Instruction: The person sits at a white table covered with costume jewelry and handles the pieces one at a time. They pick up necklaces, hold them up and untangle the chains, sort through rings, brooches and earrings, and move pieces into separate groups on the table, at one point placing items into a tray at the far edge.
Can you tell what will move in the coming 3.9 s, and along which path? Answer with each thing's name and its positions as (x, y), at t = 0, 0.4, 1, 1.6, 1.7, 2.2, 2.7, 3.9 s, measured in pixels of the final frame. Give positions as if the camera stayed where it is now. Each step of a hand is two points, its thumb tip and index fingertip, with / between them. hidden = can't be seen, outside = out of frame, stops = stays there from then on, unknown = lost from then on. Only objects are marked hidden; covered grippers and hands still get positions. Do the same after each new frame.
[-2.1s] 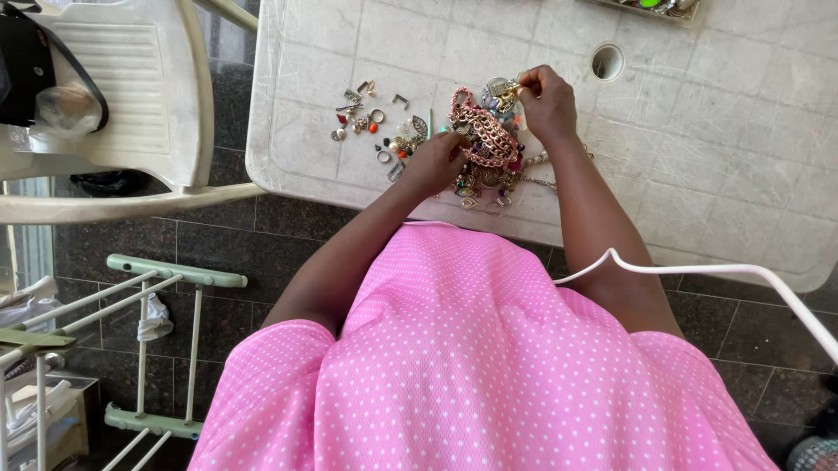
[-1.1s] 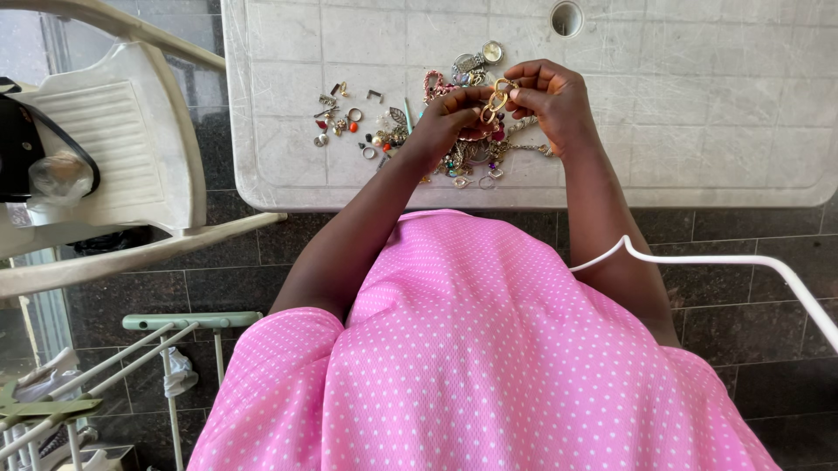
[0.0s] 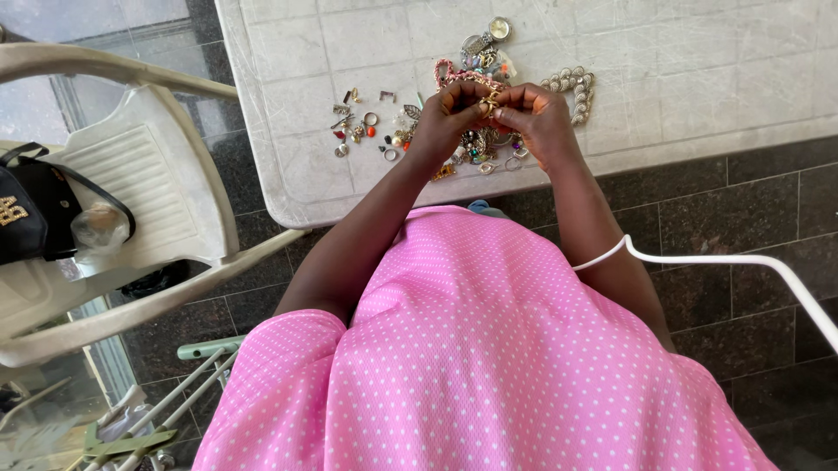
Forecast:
gold linked hoop earrings: (490, 103) (493, 108) (517, 108) (536, 127) (540, 128) (531, 112) (524, 84) outside
left hand: (483, 105)/(487, 93) (484, 107)/(493, 98) (507, 100)/(512, 95) (526, 113)/(538, 108) (531, 117)/(537, 109) (521, 100)/(525, 97) (517, 77)/(519, 74) (511, 4)/outside
right hand: (498, 111)/(496, 99) (505, 111)/(503, 102) (533, 109)/(527, 90) (548, 113)/(545, 103) (551, 109)/(549, 100) (554, 106)/(547, 98) (534, 101)/(533, 92) outside

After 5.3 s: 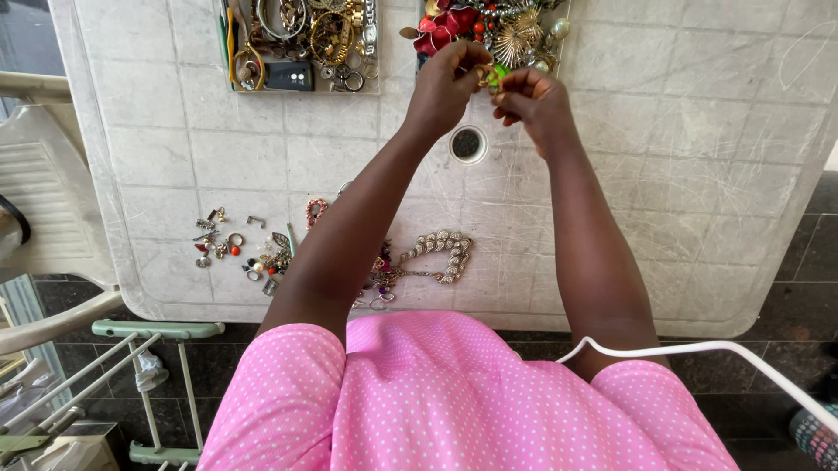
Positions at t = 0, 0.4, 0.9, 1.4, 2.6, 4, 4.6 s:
gold linked hoop earrings: (488, 79) (496, 45) (490, 47) hidden hidden hidden hidden
left hand: (481, 71)/(486, 59) (467, 47)/(477, 24) (440, 202)/(443, 191) (412, 321)/(416, 313) (307, 362)/(303, 354) (350, 359)/(354, 345) (362, 353)/(371, 336)
right hand: (498, 95)/(500, 85) (521, 53)/(522, 31) (489, 178)/(485, 169) (429, 292)/(422, 284) (354, 375)/(349, 360) (370, 343)/(367, 334) (363, 368)/(361, 354)

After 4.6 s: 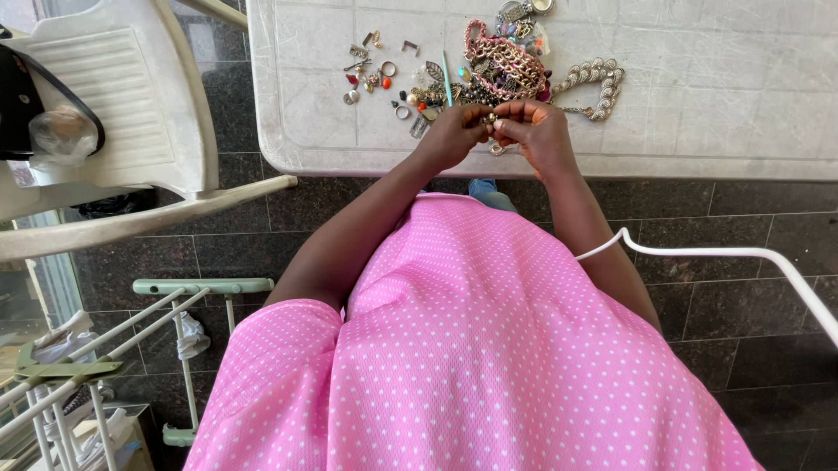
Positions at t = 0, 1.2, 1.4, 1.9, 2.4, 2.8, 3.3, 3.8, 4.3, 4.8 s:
small round metal earrings: (491, 120) (499, 107) (501, 112) (500, 114) (517, 104) (538, 92) (566, 64) (575, 25) outside hidden
left hand: (490, 129)/(497, 117) (488, 105)/(502, 98) (493, 114)/(501, 100) (491, 121)/(498, 101) (506, 107)/(512, 87) (527, 101)/(535, 80) (556, 69)/(558, 50) (566, 31)/(567, 13) outside outside
right hand: (501, 121)/(497, 110) (518, 104)/(511, 92) (514, 112)/(511, 94) (511, 115)/(509, 97) (533, 104)/(526, 89) (554, 93)/(553, 76) (582, 61)/(578, 44) (590, 24)/(586, 6) outside outside

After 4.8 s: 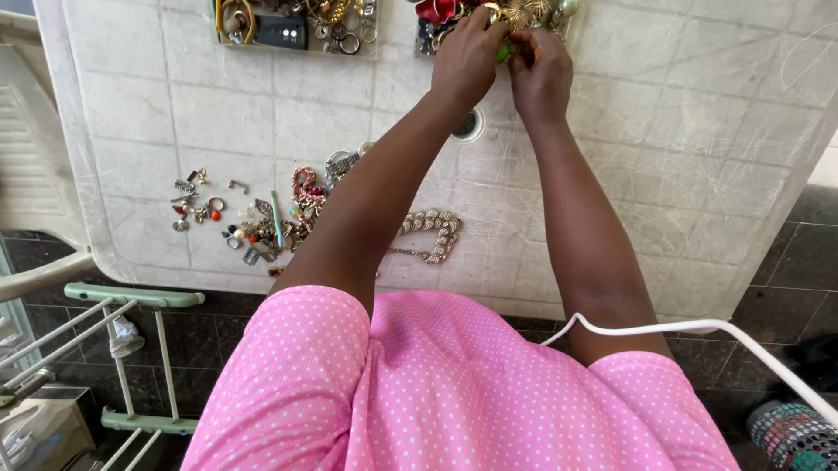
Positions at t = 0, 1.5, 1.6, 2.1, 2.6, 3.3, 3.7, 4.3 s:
left hand: (490, 45)/(507, 23) (405, 336)/(403, 326) (397, 338)/(396, 328) (339, 334)/(340, 327) (300, 324)/(300, 317) (306, 328)/(308, 312) (307, 333)/(309, 320) (302, 333)/(299, 323)
right hand: (515, 56)/(517, 37) (411, 321)/(411, 306) (404, 329)/(400, 312) (355, 346)/(357, 329) (350, 333)/(351, 317) (337, 307)/(329, 299) (320, 307)/(317, 297) (337, 311)/(332, 302)

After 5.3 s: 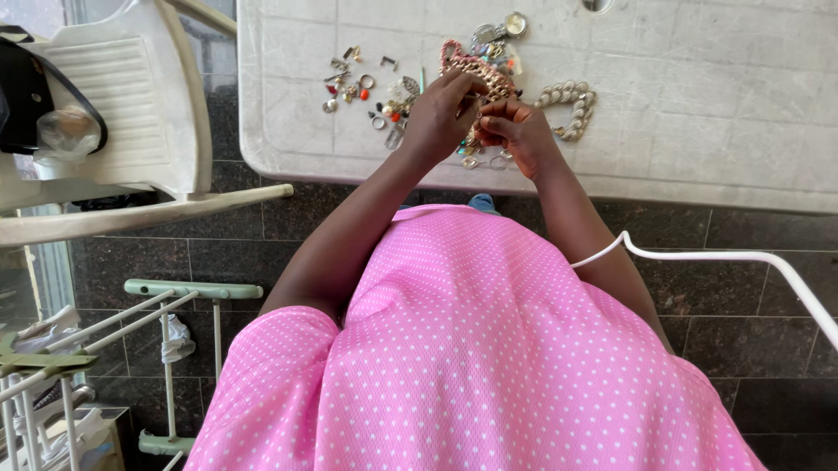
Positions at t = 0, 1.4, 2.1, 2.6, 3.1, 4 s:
small flat silver earrings: (477, 111) (510, 90) (503, 86) (492, 87) (494, 92) (486, 102)
left hand: (475, 101)/(481, 90) (500, 85)/(505, 72) (492, 72)/(496, 62) (481, 81)/(488, 71) (486, 88)/(490, 73) (484, 93)/(485, 70)
right hand: (487, 118)/(484, 114) (522, 87)/(519, 80) (511, 100)/(513, 85) (507, 92)/(498, 77) (507, 99)/(502, 93) (493, 108)/(491, 105)

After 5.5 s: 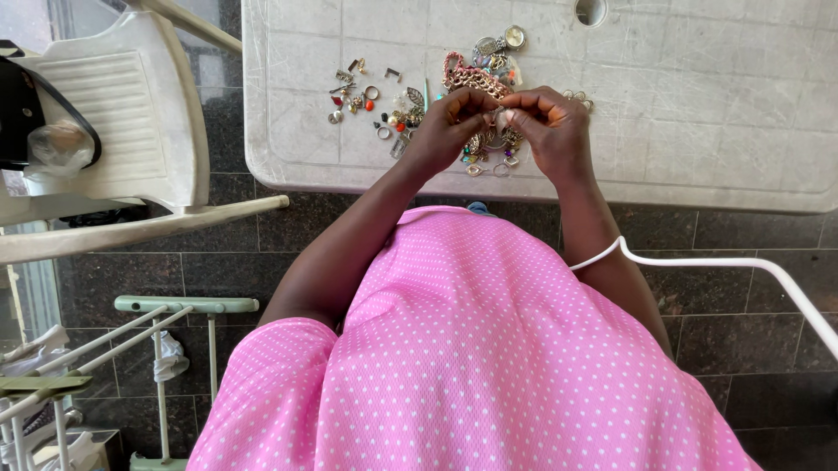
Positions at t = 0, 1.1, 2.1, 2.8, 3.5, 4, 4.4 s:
small flat silver earrings: (501, 118) (516, 113) (570, 89) outside outside hidden hidden
left hand: (490, 118)/(495, 107) (514, 120)/(517, 102) (546, 98)/(564, 84) (586, 2)/outside outside outside (593, 65)/(594, 55)
right hand: (508, 115)/(507, 100) (524, 117)/(521, 102) (596, 80)/(584, 75) outside outside outside (595, 64)/(584, 59)

